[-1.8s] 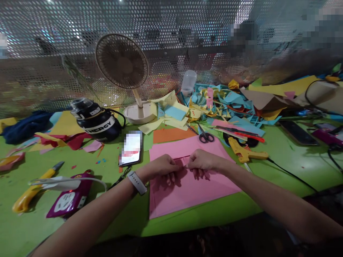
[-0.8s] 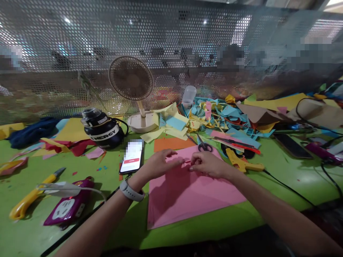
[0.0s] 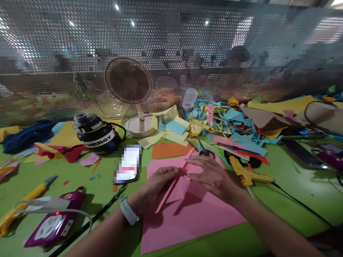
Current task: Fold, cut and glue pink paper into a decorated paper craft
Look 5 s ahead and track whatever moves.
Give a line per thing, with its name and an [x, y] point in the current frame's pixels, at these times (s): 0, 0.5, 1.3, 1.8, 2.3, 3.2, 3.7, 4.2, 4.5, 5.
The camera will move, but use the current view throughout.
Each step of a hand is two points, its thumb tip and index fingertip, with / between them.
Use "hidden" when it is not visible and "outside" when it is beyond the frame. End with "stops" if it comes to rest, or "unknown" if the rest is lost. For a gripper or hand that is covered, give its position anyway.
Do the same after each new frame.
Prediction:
left hand: [184, 169]/[183, 176] [186, 174]/[180, 183] [186, 176]/[184, 181] [184, 174]/[180, 179] [185, 176]/[182, 179] [187, 174]/[180, 182] [187, 176]/[179, 184] [189, 176]/[178, 185] [188, 176]/[177, 185] [189, 178]/[182, 187]
right hand: [199, 173]/[186, 178] [194, 177]/[189, 178] [194, 177]/[187, 176] [187, 170]/[185, 171] [186, 167]/[185, 169] [184, 169]/[183, 161] [183, 170]/[187, 173] [182, 171]/[188, 176] [186, 168]/[188, 174] [184, 172]/[186, 176]

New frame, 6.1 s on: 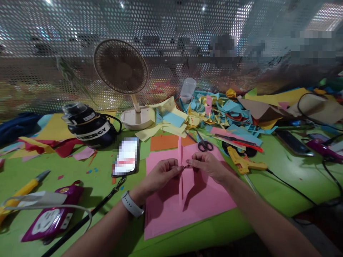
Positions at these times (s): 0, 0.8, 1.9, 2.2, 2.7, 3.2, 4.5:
folded pink paper piece: [184, 170] [185, 169] [180, 164] [179, 162] [179, 163] [178, 163] [177, 167]
left hand: [186, 168]/[180, 174] [188, 169]/[182, 172] [182, 160]/[175, 170] [182, 160]/[178, 168] [182, 161]/[175, 170] [180, 160]/[173, 169] [184, 162]/[174, 172]
right hand: [186, 161]/[191, 168] [187, 159]/[193, 165] [186, 162]/[183, 161] [183, 162]/[181, 156] [184, 164]/[179, 159] [186, 164]/[182, 161] [184, 171]/[181, 169]

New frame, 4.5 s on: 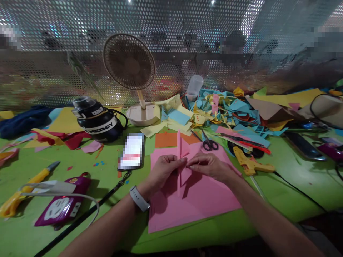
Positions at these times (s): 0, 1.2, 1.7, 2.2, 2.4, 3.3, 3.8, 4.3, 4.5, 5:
left hand: [190, 160]/[179, 169] [190, 161]/[178, 170] [190, 162]/[179, 171] [191, 164]/[182, 172] [189, 160]/[182, 171] [188, 162]/[183, 167] [189, 164]/[182, 170] [188, 164]/[181, 170] [191, 165]/[182, 173] [192, 165]/[185, 172]
right hand: [189, 168]/[186, 167] [189, 164]/[193, 170] [189, 167]/[191, 171] [189, 171]/[193, 173] [189, 170]/[193, 174] [188, 166]/[193, 170] [189, 168]/[192, 172] [190, 177]/[195, 172] [189, 179]/[194, 177] [188, 171]/[190, 172]

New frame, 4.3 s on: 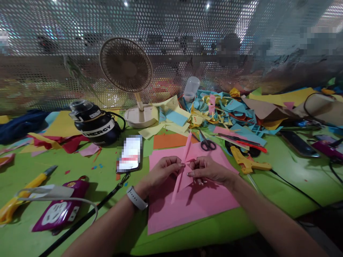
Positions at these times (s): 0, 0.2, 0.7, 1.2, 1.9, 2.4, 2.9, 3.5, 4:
folded pink paper piece: [185, 168] [184, 168] [183, 168] [182, 170] [182, 172] [183, 172] [183, 172] [184, 164] [184, 156]
left hand: [186, 164]/[180, 171] [189, 165]/[181, 174] [190, 165]/[184, 172] [187, 168]/[179, 174] [185, 171]/[177, 175] [185, 171]/[180, 175] [185, 171]/[180, 175] [184, 163]/[181, 166] [182, 157]/[181, 158]
right hand: [189, 177]/[193, 173] [187, 179]/[192, 177] [186, 171]/[189, 172] [187, 175]/[190, 175] [188, 176]/[191, 176] [191, 175]/[190, 176] [193, 176]/[190, 178] [195, 166]/[193, 167] [189, 161]/[192, 163]

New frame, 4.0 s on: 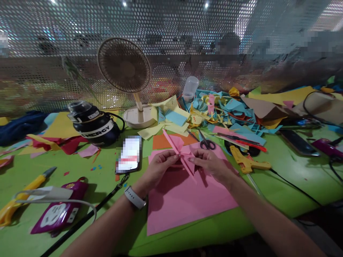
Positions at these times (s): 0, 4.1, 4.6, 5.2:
folded pink paper piece: [183, 156] [177, 154] stops
left hand: [182, 157]/[180, 158] [184, 159]/[185, 162] stops

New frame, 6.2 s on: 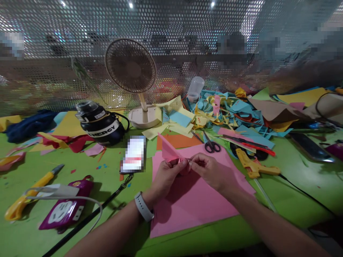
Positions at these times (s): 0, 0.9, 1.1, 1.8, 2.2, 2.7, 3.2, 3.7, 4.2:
left hand: [189, 161]/[188, 170] [190, 162]/[188, 171] [190, 162]/[188, 171] [186, 159]/[185, 169] [185, 158]/[186, 158] [186, 159]/[186, 158] [184, 159]/[186, 158] [182, 158]/[183, 156] [184, 160]/[187, 157]
right hand: [190, 163]/[190, 166] [190, 163]/[191, 166] [190, 163]/[191, 166] [188, 163]/[189, 168] [187, 164]/[187, 166] [187, 164]/[189, 168] [189, 165]/[189, 166] [192, 163]/[194, 160] [190, 164]/[192, 161]

